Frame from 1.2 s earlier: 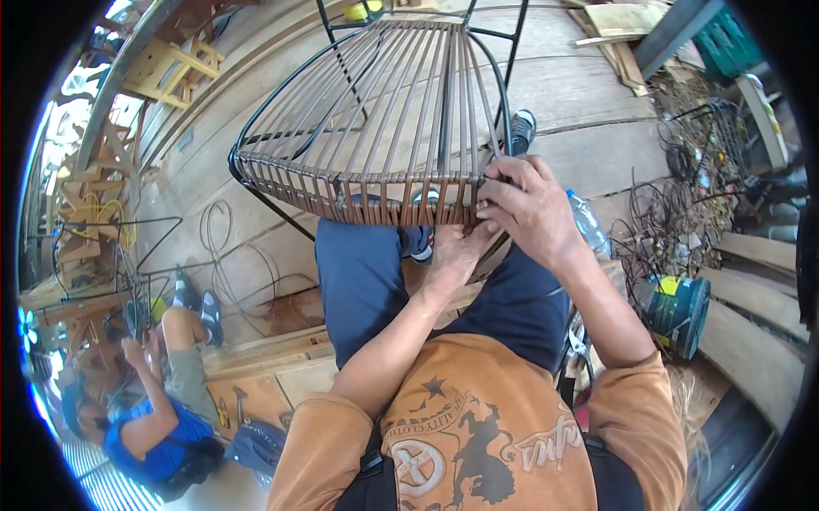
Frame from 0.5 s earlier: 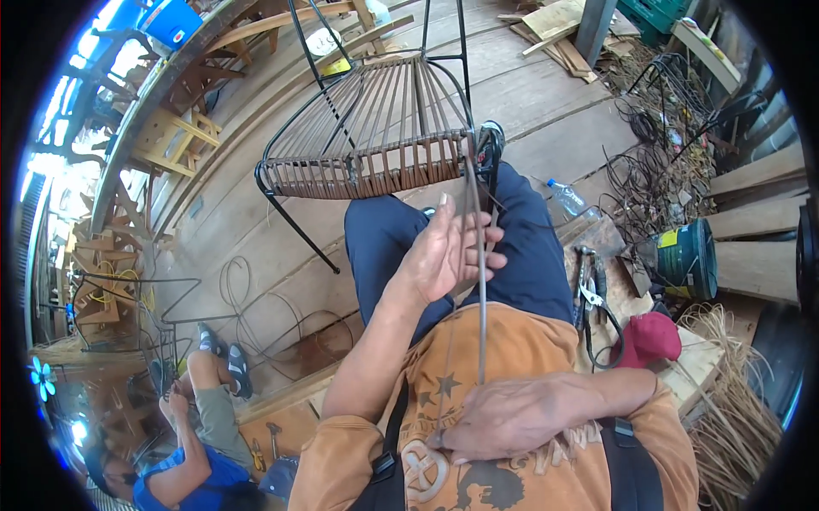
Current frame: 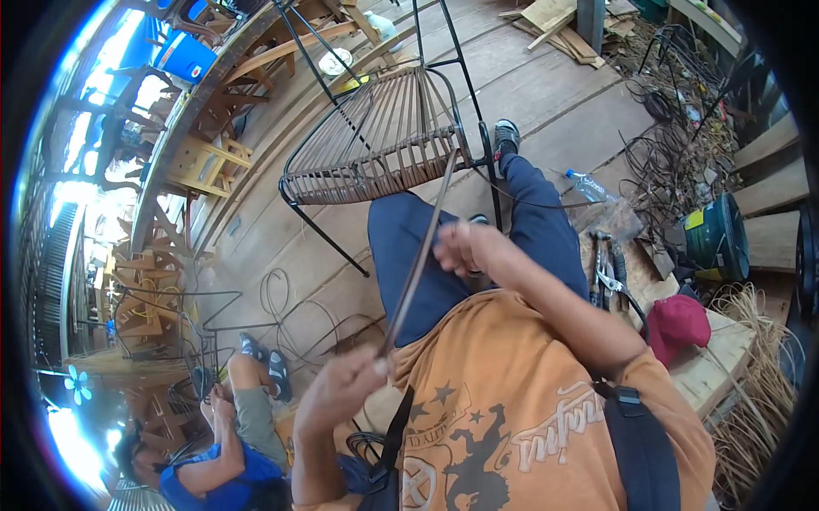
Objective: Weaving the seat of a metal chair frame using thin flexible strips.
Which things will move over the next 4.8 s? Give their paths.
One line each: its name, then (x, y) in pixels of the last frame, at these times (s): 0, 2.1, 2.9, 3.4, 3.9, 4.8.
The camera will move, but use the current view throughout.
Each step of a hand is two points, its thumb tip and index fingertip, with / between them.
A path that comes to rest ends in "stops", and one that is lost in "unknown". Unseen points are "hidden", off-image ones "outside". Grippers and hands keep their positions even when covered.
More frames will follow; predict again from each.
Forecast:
long brown weaving strip: (420, 262) (384, 223) (387, 259) (384, 267) (364, 256) (321, 311)
left hand: (385, 359)/(389, 375) (331, 365)/(330, 359) (317, 390)/(315, 398) (342, 374)/(340, 381) (311, 345)/(318, 361) (290, 320)/(301, 326)
right hand: (455, 229)/(437, 242) (368, 319)/(364, 320) (383, 260)/(365, 248) (395, 234)/(381, 233) (377, 277)/(359, 264) (357, 318)/(347, 321)

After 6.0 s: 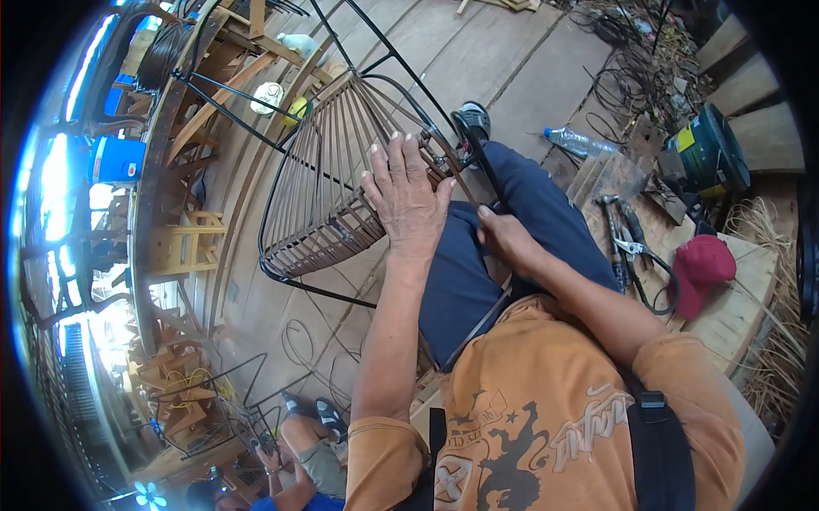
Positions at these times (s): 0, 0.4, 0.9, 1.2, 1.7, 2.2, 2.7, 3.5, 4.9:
long brown weaving strip: (468, 194) (464, 202) (408, 223) (444, 208) (444, 148) (461, 167) (468, 171) (459, 179) (433, 190)
left hand: (450, 183)/(410, 137) (433, 184)/(410, 141) (406, 159)/(409, 152) (437, 172)/(440, 160) (435, 164)/(408, 124) (454, 170)/(403, 124) (444, 169)/(404, 125) (435, 169)/(412, 129) (455, 173)/(461, 171)
right hand: (483, 208)/(487, 244) (479, 220)/(482, 236) (479, 173)/(476, 178) (458, 164)/(459, 146) (462, 151)/(455, 169) (484, 180)/(477, 201) (490, 190)/(482, 212) (470, 189)/(470, 210) (433, 180)/(418, 164)

